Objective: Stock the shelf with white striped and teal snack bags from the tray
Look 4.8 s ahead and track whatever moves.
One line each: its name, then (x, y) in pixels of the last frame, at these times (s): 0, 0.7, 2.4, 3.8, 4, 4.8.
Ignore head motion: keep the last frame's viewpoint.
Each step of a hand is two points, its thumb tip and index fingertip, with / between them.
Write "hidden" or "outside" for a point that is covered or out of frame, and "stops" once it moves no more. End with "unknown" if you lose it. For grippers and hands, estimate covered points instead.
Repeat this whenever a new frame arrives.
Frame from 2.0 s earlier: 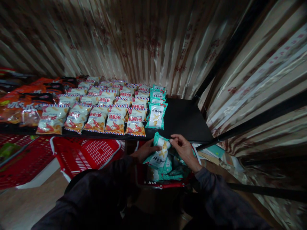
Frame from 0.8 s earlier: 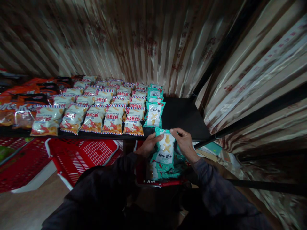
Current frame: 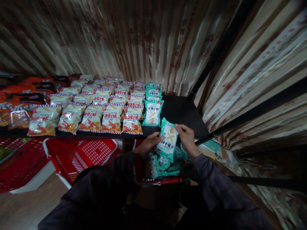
teal snack bag: (168, 138) (165, 135) (165, 141) (163, 142) stops
left hand: (166, 138)/(167, 135) (155, 126)/(159, 128) (155, 130)/(160, 130) (163, 136)/(166, 132) (164, 138)/(166, 133) (166, 144)/(164, 134)
right hand: (175, 125)/(174, 128) (178, 129)/(179, 127) (173, 138)/(170, 138) (169, 139)/(167, 134) (168, 139)/(166, 136) (165, 139)/(166, 135)

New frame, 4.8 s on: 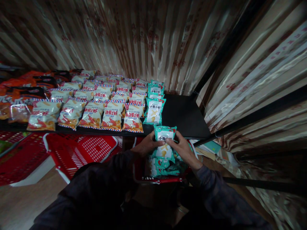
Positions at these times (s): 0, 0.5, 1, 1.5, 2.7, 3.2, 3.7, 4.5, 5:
teal snack bag: (164, 143) (167, 141) (165, 136) (165, 135) (168, 137) (162, 138) (161, 137) (163, 137) (161, 138)
left hand: (167, 143)/(165, 133) (166, 140)/(168, 132) (164, 134)/(161, 127) (162, 134)/(154, 122) (160, 133)/(161, 128) (168, 140)/(165, 133) (162, 133)/(161, 130) (159, 132)/(159, 133) (157, 128)/(157, 131)
right hand: (166, 138)/(167, 134) (172, 134)/(170, 132) (168, 136)/(168, 129) (167, 135)/(169, 125) (174, 134)/(171, 125) (167, 138)/(167, 129) (167, 135)/(165, 129) (168, 134)/(169, 130) (165, 137)/(167, 131)

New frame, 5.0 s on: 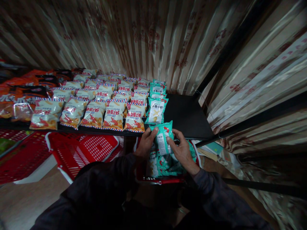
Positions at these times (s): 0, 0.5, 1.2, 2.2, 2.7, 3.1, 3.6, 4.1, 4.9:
teal snack bag: (163, 138) (161, 139) (167, 142) (168, 126) (166, 126) (166, 125) (169, 125) (175, 126) (175, 128)
left hand: (159, 128)/(160, 131) (153, 123)/(151, 132) (162, 130)/(160, 136) (166, 136)/(164, 131) (166, 136)/(164, 132) (166, 135)/(163, 129) (166, 137)/(166, 127) (169, 139)/(171, 128) (168, 140)/(174, 131)
right hand: (167, 137)/(169, 131) (164, 140)/(166, 133) (179, 127)/(177, 135) (175, 133)/(170, 131) (172, 134)/(171, 130) (172, 133)/(174, 125) (176, 135)/(175, 126) (185, 133)/(180, 126) (177, 135)/(175, 128)

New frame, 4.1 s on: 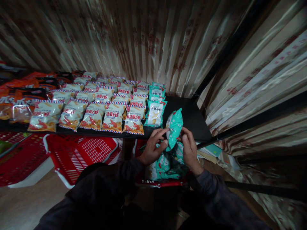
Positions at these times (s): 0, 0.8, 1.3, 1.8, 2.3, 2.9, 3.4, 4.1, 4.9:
teal snack bag: (174, 128) (174, 130) (172, 128) (166, 126) (160, 122) (158, 122) stops
left hand: (167, 141)/(169, 130) (167, 143)/(173, 133) (163, 139)/(166, 129) (157, 136)/(160, 127) (151, 132)/(154, 124) (150, 132)/(152, 124) (149, 131)/(151, 122) stops
right hand: (184, 135)/(179, 129) (175, 138)/(173, 131) (174, 135)/(172, 127) (165, 132)/(165, 126) (159, 129)/(161, 123) (158, 128)/(159, 122) (160, 126)/(160, 120) (159, 125)/(158, 120) (159, 124)/(159, 120)

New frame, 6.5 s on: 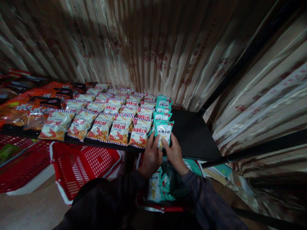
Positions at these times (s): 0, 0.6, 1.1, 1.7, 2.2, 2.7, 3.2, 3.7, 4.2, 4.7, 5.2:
left hand: (158, 148)/(160, 135) (150, 144)/(151, 133) (147, 133)/(145, 123) (147, 133)/(145, 123) (147, 133)/(144, 123) (147, 134)/(145, 124) (147, 133)/(144, 124) (148, 134)/(144, 123) (147, 135)/(144, 124) (148, 135)/(144, 123) (162, 149)/(169, 145)
right hand: (163, 139)/(168, 131) (164, 143)/(162, 132) (160, 145)/(165, 133) (158, 142)/(164, 130) (156, 141)/(164, 130) (156, 141)/(162, 130) (156, 141)/(160, 129) (154, 142)/(160, 130) (154, 142)/(159, 129) (155, 142)/(162, 129) (165, 152)/(171, 139)

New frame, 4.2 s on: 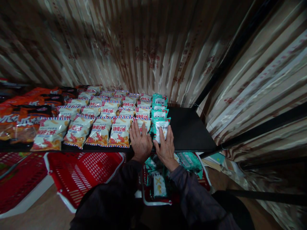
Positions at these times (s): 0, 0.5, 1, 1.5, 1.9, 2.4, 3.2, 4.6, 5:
teal snack bag: (160, 185) (160, 185) (160, 185) (160, 185) (170, 174) (172, 168) (171, 168) (174, 171) (175, 170)
left hand: (147, 134)/(144, 124) (148, 134)/(143, 123) (164, 146)/(170, 141) (176, 168)/(183, 164) (174, 163)/(175, 157) unknown
right hand: (155, 140)/(159, 128) (156, 140)/(162, 128) (167, 148)/(171, 136) (183, 162)/(179, 160) (191, 158)/(190, 152) (180, 167)/(176, 168) (175, 161)/(170, 158) (177, 165)/(180, 166) (178, 164)/(174, 161)

